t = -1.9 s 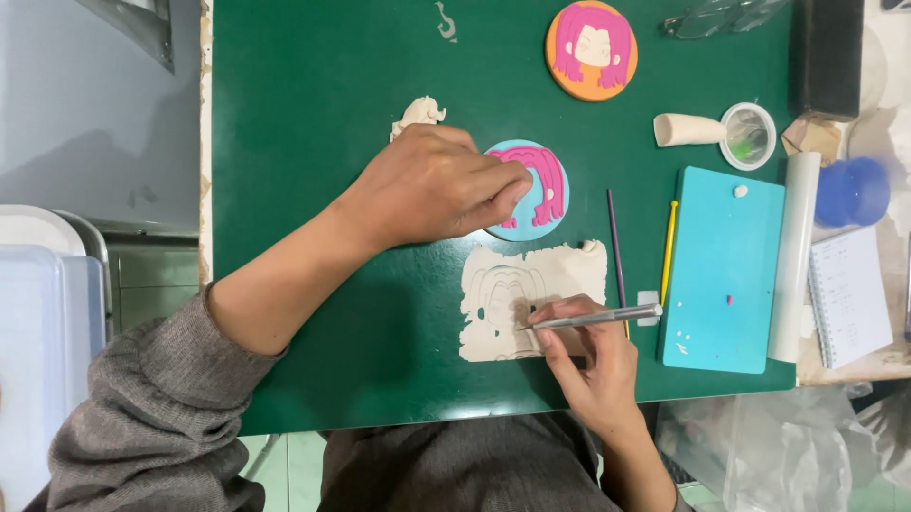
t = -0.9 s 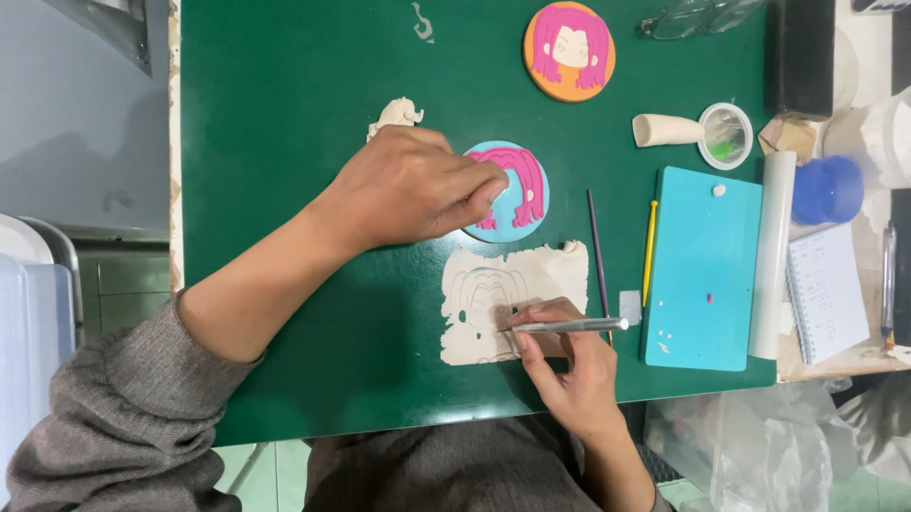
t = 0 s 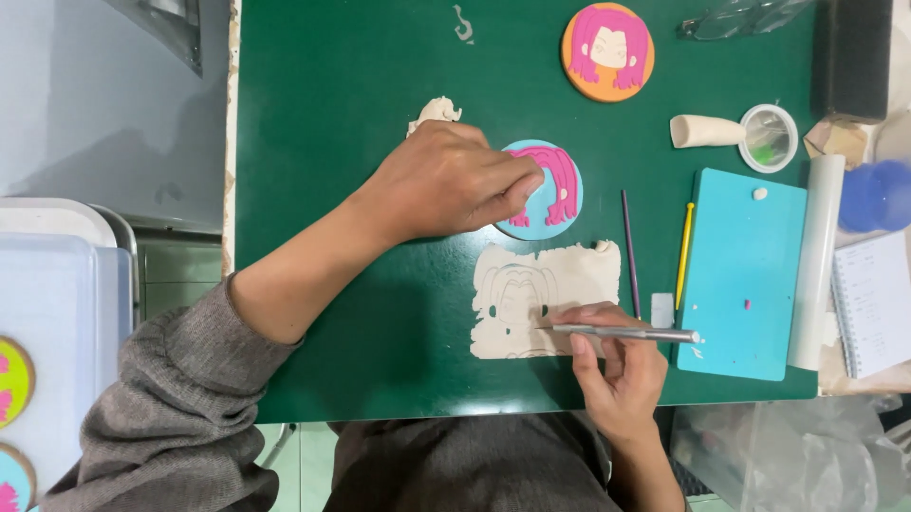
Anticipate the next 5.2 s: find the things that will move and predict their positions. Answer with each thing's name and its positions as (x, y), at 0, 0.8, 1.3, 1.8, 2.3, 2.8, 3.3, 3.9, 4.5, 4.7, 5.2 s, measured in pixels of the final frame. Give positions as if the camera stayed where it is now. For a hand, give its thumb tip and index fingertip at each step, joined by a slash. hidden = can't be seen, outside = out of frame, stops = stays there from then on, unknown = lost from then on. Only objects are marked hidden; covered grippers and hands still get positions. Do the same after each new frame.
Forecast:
silver craft knife: (621, 331) (609, 355) (597, 368) (599, 367) (598, 420) (572, 421) (570, 421) (573, 415) (645, 382) (633, 358) (622, 354)
right hand: (580, 339)/(582, 320) (564, 351)/(579, 338) (555, 353)/(555, 352) (556, 354)/(568, 364) (562, 389)/(584, 414) (538, 380)/(551, 376) (535, 379)/(548, 375) (542, 382)/(553, 374) (589, 365)/(599, 356) (585, 356)/(604, 347) (579, 352)/(591, 341)

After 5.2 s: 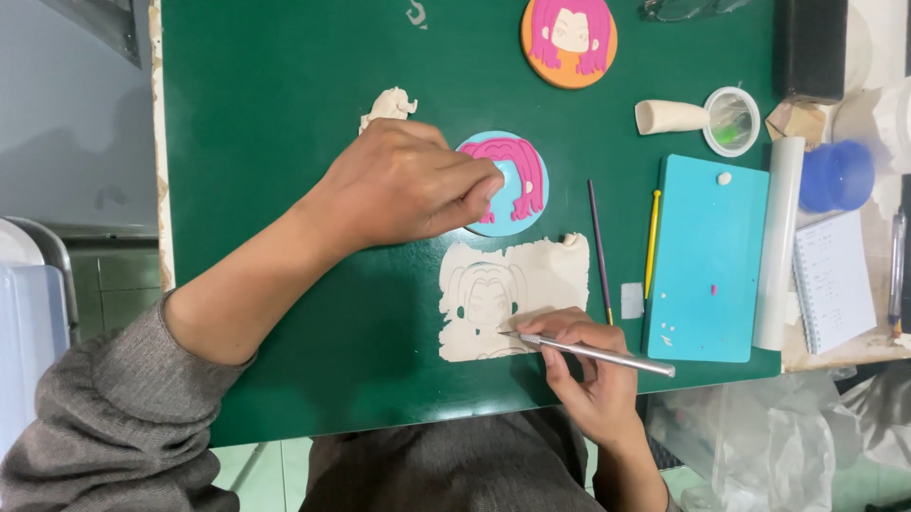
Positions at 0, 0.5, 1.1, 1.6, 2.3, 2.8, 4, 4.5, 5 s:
silver craft knife: (592, 353) (588, 347) (611, 366) (567, 417) (555, 413) (554, 413) (704, 386) (707, 391) (596, 346)
right hand: (550, 351)/(562, 340) (544, 349)/(558, 336) (555, 355)/(580, 350) (524, 366)/(526, 355) (516, 359)/(520, 364) (513, 355)/(500, 330) (681, 325)/(674, 303) (686, 330)/(689, 312) (530, 346)/(518, 340)

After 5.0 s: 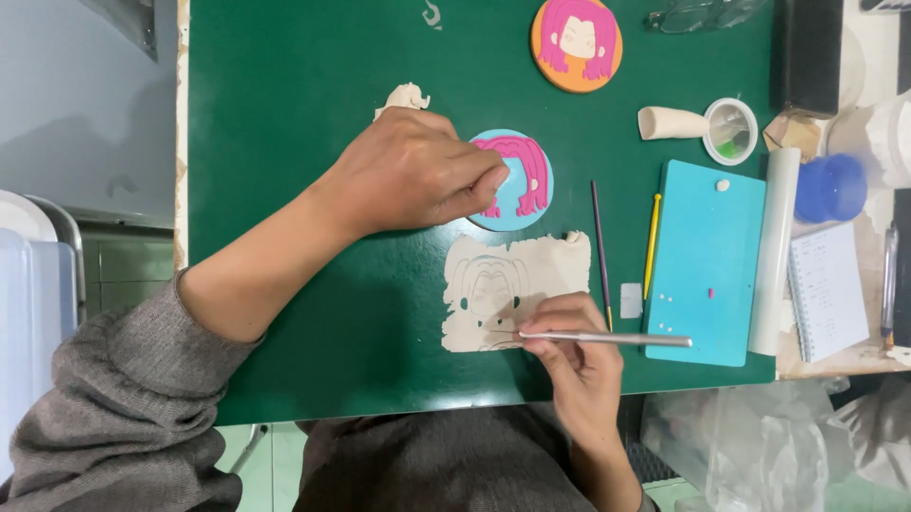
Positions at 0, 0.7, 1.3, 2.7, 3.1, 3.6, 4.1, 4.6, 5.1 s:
silver craft knife: (598, 337) (579, 328) (570, 329) (571, 329) (575, 329) (581, 328) (581, 368) (570, 374) (564, 371)
right hand: (534, 335)/(522, 330) (534, 334)/(547, 317) (529, 335)/(541, 319) (526, 334)/(540, 319) (528, 333)/(547, 316) (535, 333)/(553, 316) (537, 355)/(534, 362) (533, 364)/(544, 357) (528, 363)/(541, 353)

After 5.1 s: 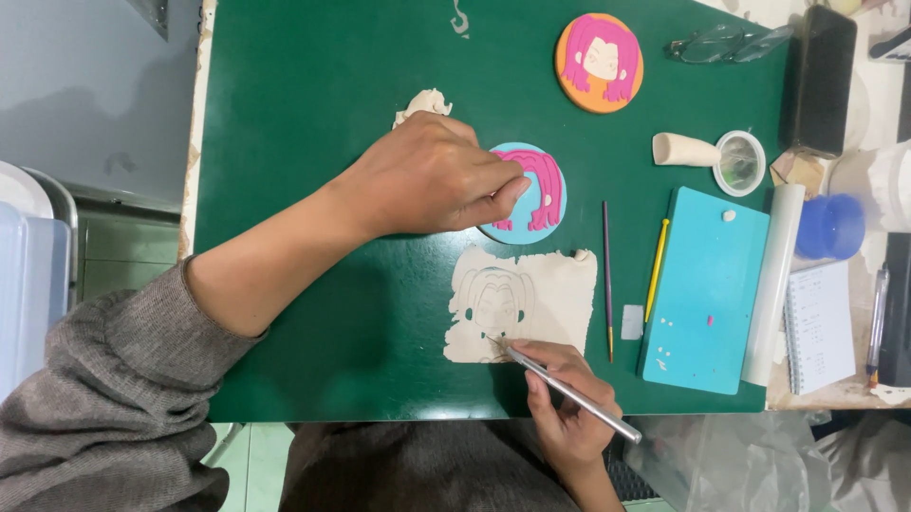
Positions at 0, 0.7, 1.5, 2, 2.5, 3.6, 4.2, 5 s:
silver craft knife: (568, 390) (576, 380) (588, 373) (602, 373) (595, 368) (556, 418) (549, 421) (557, 427)
right hand: (532, 379)/(546, 371) (541, 373)/(558, 363) (551, 366)/(571, 355) (562, 365)/(583, 358) (556, 362)/(576, 353) (527, 370)/(535, 365) (518, 370)/(523, 371) (519, 372)/(506, 342)

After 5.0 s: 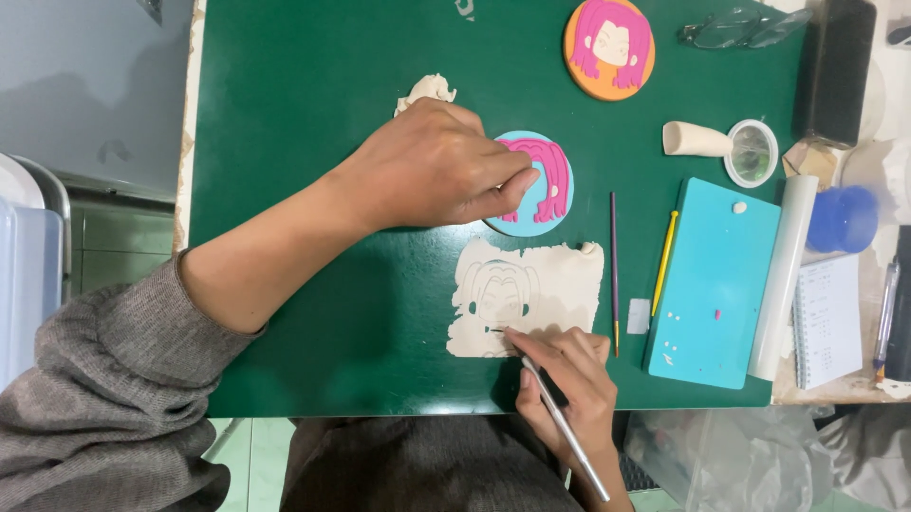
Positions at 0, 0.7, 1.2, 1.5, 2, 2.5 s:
silver craft knife: (561, 424) (710, 414) stops
left hand: (526, 167)/(474, 182) (514, 160)/(473, 189) (513, 163)/(471, 189) (514, 161)/(473, 191) (514, 164)/(475, 191) (627, 368)/(645, 331)
right hand: (522, 367)/(509, 337) (687, 355)/(680, 329) (684, 354)/(680, 329) (685, 356)/(680, 327) (684, 362)/(691, 345) (680, 360)/(688, 356)

